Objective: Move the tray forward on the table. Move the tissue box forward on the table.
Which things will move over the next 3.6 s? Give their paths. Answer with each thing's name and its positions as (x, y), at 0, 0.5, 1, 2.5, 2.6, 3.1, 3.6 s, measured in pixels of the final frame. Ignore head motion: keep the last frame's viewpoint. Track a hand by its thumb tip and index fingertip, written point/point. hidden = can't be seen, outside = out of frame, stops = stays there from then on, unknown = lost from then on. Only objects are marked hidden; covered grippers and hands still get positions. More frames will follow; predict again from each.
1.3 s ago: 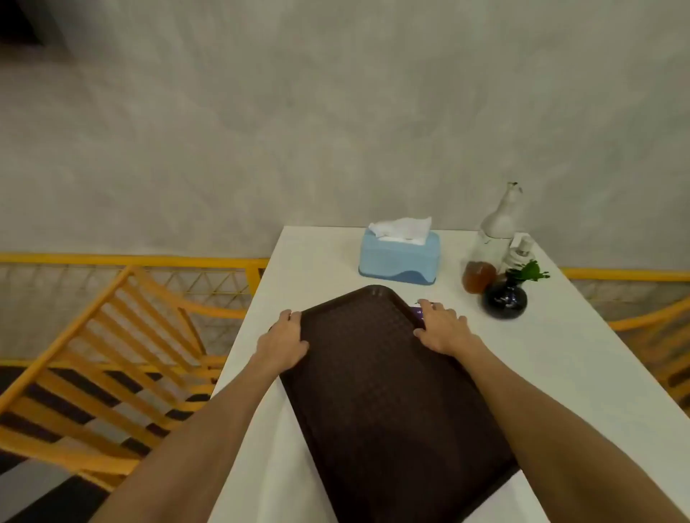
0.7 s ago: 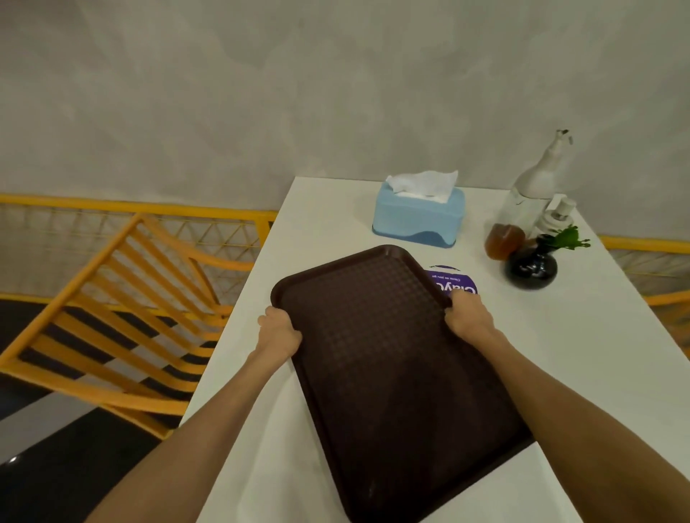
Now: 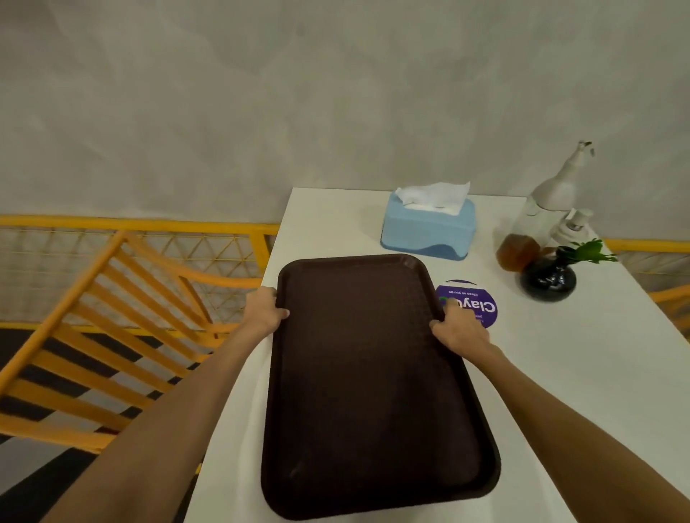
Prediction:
dark brown plastic tray: (370, 372) (358, 360) (357, 364) (346, 318) stops
light blue tissue box: (429, 225) (429, 225) (429, 225) (338, 203) (332, 199) (325, 188) (324, 185)
left hand: (289, 309)/(277, 301) (281, 287)/(275, 274) (290, 265)/(277, 244) (315, 185)/(308, 188) (310, 181)/(302, 185) (304, 168)/(295, 176) (304, 167)/(295, 177)
right hand: (430, 323)/(443, 309) (418, 315)/(431, 309) (430, 290)/(443, 287) (355, 195)/(368, 188) (349, 191)/(362, 186) (341, 178)/(355, 174) (343, 181)/(361, 173)

